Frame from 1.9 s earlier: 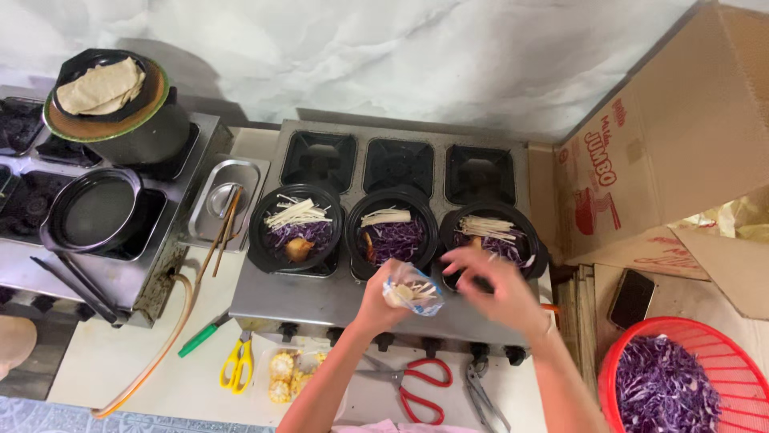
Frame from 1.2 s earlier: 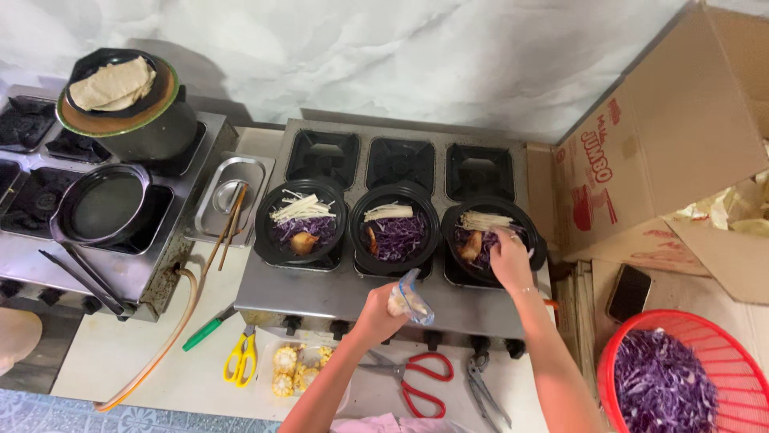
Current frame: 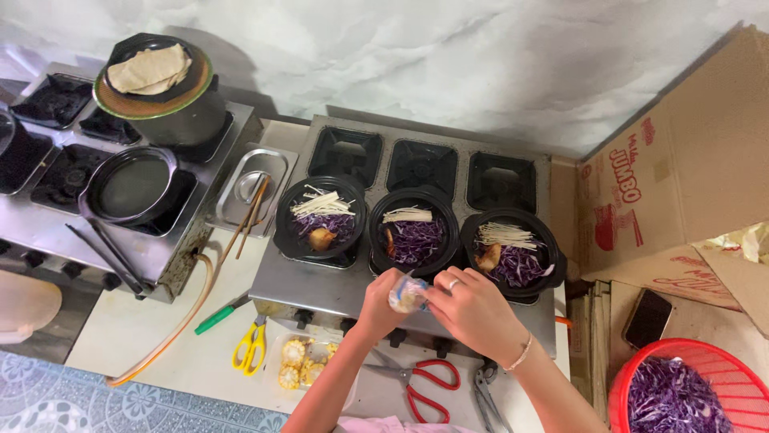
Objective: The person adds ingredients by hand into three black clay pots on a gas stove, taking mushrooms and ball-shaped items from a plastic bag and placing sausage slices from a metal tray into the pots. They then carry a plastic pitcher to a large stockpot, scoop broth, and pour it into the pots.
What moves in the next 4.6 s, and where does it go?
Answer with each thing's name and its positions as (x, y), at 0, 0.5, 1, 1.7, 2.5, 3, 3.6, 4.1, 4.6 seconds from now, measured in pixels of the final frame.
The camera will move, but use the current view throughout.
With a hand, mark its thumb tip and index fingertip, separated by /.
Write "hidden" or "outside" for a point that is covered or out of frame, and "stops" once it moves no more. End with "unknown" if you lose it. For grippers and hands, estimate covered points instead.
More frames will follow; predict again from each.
small clear bag of enoki mushrooms: (407, 295) (415, 284) (383, 239) (400, 264) (416, 284) (426, 275) (428, 268) (426, 269) (425, 255)
left hand: (420, 299)/(407, 287) (418, 299)/(407, 272) (394, 259)/(375, 246) (410, 270)/(406, 249) (433, 299)/(419, 275) (430, 299)/(428, 276) (426, 288)/(418, 265) (430, 291)/(420, 270) (428, 273)/(416, 253)
right hand: (433, 310)/(428, 297) (429, 296)/(436, 291) (445, 210)/(445, 211) (430, 270)/(422, 260) (435, 301)/(432, 283) (439, 290)/(438, 279) (449, 278)/(452, 270) (449, 276)/(451, 276) (445, 259)/(448, 254)

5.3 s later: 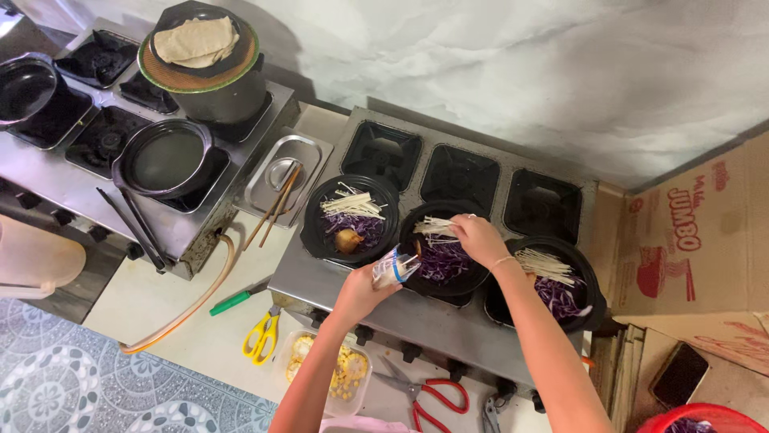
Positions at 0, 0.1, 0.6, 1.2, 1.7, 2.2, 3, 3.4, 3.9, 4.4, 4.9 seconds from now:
small clear bag of enoki mushrooms: (390, 269) (389, 270) (390, 281) (358, 307) (292, 298) (286, 334) (275, 309) (285, 312) stops
clear plastic corn container: (327, 369) (327, 369) (327, 369) (327, 369) (327, 369) (327, 369) (327, 369) (351, 367) (362, 362) stops
round corn cob slice: (304, 346) (304, 346) (304, 346) (304, 346) (304, 346) (304, 346) (304, 346) (304, 346) (304, 346) (336, 345) (340, 342)
bunch of enoki mushrooms: (440, 226) (438, 225) (441, 230) (463, 236) stops
left hand: (398, 286)/(391, 269) (396, 286)/(391, 268) (396, 304)/(389, 286) (359, 335)/(352, 319) (282, 305)/(274, 295) (277, 350)/(268, 313) (268, 320)/(262, 295) (324, 358)/(327, 354) (360, 382)/(364, 361) (335, 359)/(342, 352) (350, 350)/(354, 343)
right hand: (451, 226)/(452, 225) (448, 222)/(448, 219) (450, 229)/(452, 229) (397, 218)/(399, 215) (298, 244)/(297, 240) (278, 334)/(268, 321) (351, 380)/(355, 369) (371, 382)/(371, 367) (393, 409)/(392, 397) (367, 364)/(360, 343) (379, 369)/(379, 361)

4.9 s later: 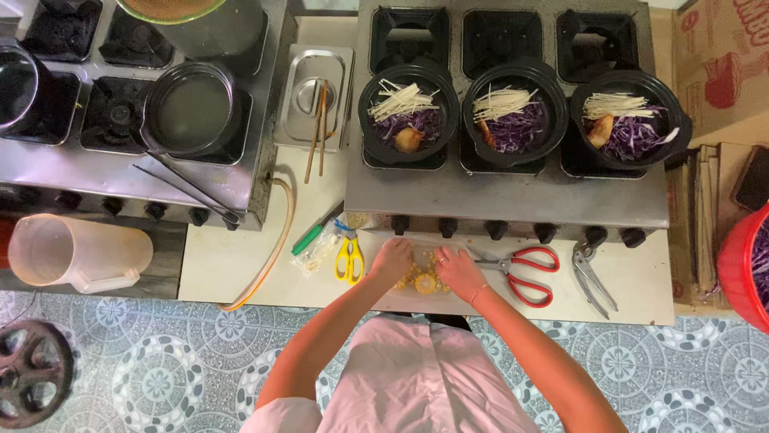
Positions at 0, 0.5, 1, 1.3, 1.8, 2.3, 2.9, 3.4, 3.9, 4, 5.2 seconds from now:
clear plastic corn container: (423, 272) (423, 272) (423, 272) (423, 272) (423, 272) (423, 272) (436, 255) (420, 240) (340, 247) (306, 245) (262, 243)
round corn cob slice: (395, 251) (400, 246) (393, 135) (393, 126) (394, 110) stops
round corn cob slice: (424, 284) (422, 281) (419, 276) (448, 250) (506, 137) (510, 126) stops
round corn cob slice: hidden hidden hidden (458, 242) (534, 129) (622, 124) stops
left hand: (405, 260)/(407, 252) (397, 255)/(401, 237) (383, 145)/(382, 125) (389, 127)/(396, 110) (417, 187)/(421, 175) (523, 199)/(528, 186) (451, 240)/(444, 234) (387, 245)/(384, 234) (302, 277)/(294, 262) (272, 279)/(266, 268) (478, 304)/(469, 271)
right hand: (444, 268)/(441, 260) (414, 287)/(413, 272) (410, 280)/(418, 264) (446, 245)/(456, 234) (526, 125)/(540, 118) (638, 109)/(641, 99) (502, 235)/(498, 227) (462, 238)/(457, 230) (372, 257)/(375, 252) (358, 258)/(362, 256) (495, 285)/(462, 267)

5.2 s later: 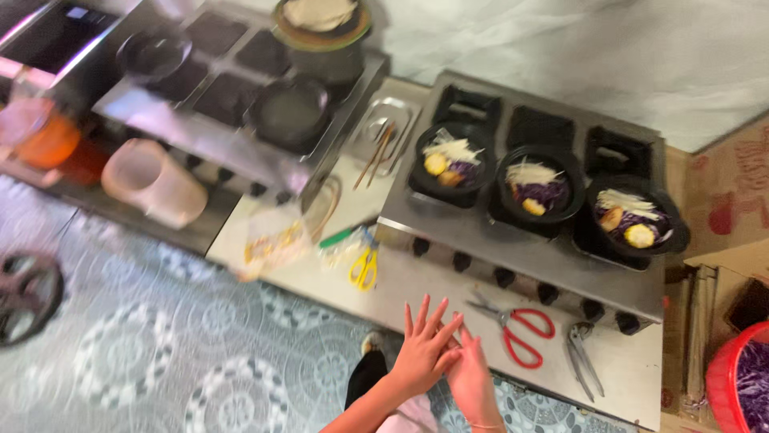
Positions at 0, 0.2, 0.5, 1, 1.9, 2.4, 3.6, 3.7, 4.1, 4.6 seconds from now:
plastic bag of meatballs: (37, 98) (37, 98) (37, 98) (37, 98) (37, 98) (47, 119) outside outside (72, 312) (277, 351)
left hand: (459, 351)/(458, 314) (446, 369)/(443, 342) (384, 354)/(390, 344) (256, 328)/(243, 299) outside (34, 83)/(40, 70) outside outside (16, 296)/(9, 290) (270, 353)/(272, 355)
right hand: (480, 337)/(453, 314) (475, 368)/(453, 341) (436, 365)/(416, 342) (273, 316)/(254, 304) (126, 165)/(125, 169) (146, 175)/(135, 179) (80, 242)/(80, 241) (81, 262)/(83, 259) (138, 375)/(141, 364) (280, 372)/(285, 349)

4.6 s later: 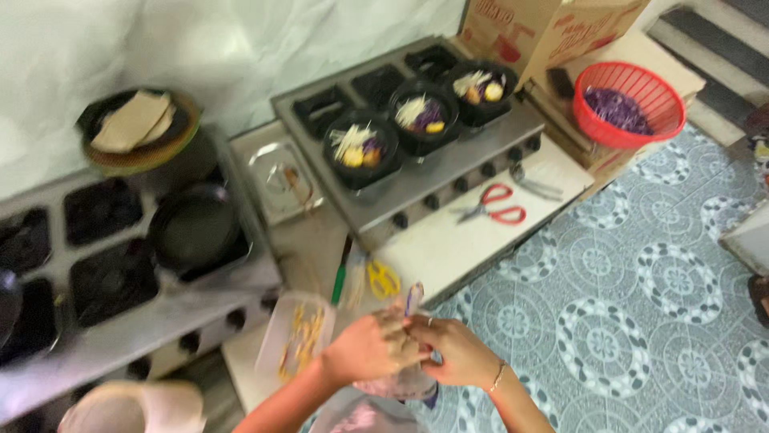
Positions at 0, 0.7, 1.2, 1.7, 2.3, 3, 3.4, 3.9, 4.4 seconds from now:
plastic bag of meatballs: (402, 361) (438, 208) (433, 209) (433, 204) (430, 207) (431, 203) (434, 204) stops
left hand: (411, 352)/(415, 350) (440, 214)/(428, 212) (449, 220)/(438, 222) (416, 217)/(406, 201) (420, 213)/(412, 194) (423, 214)/(415, 198) (419, 208)/(415, 191) (420, 206)/(417, 191) (418, 189)/(415, 178)
right hand: (427, 361)/(413, 341) (441, 218)/(443, 213) (468, 230)/(464, 225) (461, 204)/(453, 194) (420, 224)/(404, 217) (436, 230)/(419, 222) (445, 237)/(441, 236) (422, 209)/(417, 217) (432, 192)/(425, 198)

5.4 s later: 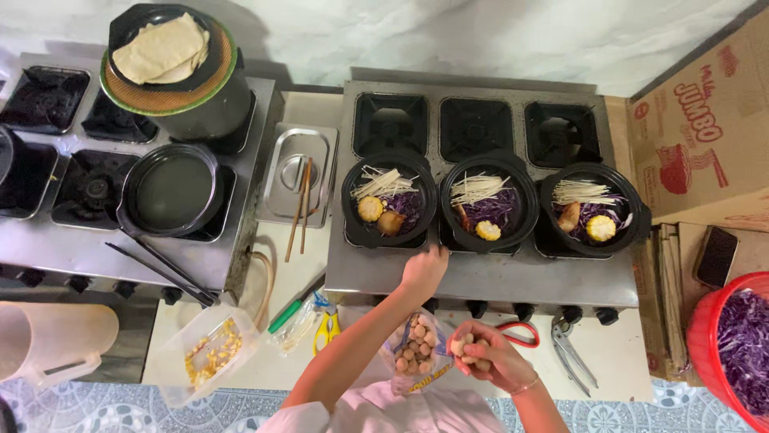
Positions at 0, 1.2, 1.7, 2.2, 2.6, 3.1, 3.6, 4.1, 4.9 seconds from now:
plastic bag of meatballs: (417, 349) (417, 349) (417, 349) (417, 347) (409, 342) (410, 330) (412, 331) (411, 336) (412, 338)
small pale meatball: (458, 348) (403, 192) stops
small pale meatball: hidden (426, 197) (407, 222) stops
left hand: (437, 262)/(440, 254) (375, 291)/(379, 282) (385, 298)/(386, 286) (405, 336)/(394, 318) (391, 322)/(384, 325) (392, 310)/(386, 313) (393, 312)/(387, 316) (391, 314)/(385, 317) (396, 305)/(391, 306)
right hand: (468, 346)/(461, 339) (421, 204)/(425, 176) (426, 180)/(426, 182) (516, 209)/(514, 200) (408, 358)/(404, 345) (401, 334)/(392, 317) (404, 356)/(392, 322) (405, 366)/(402, 359) (528, 211)/(516, 210)

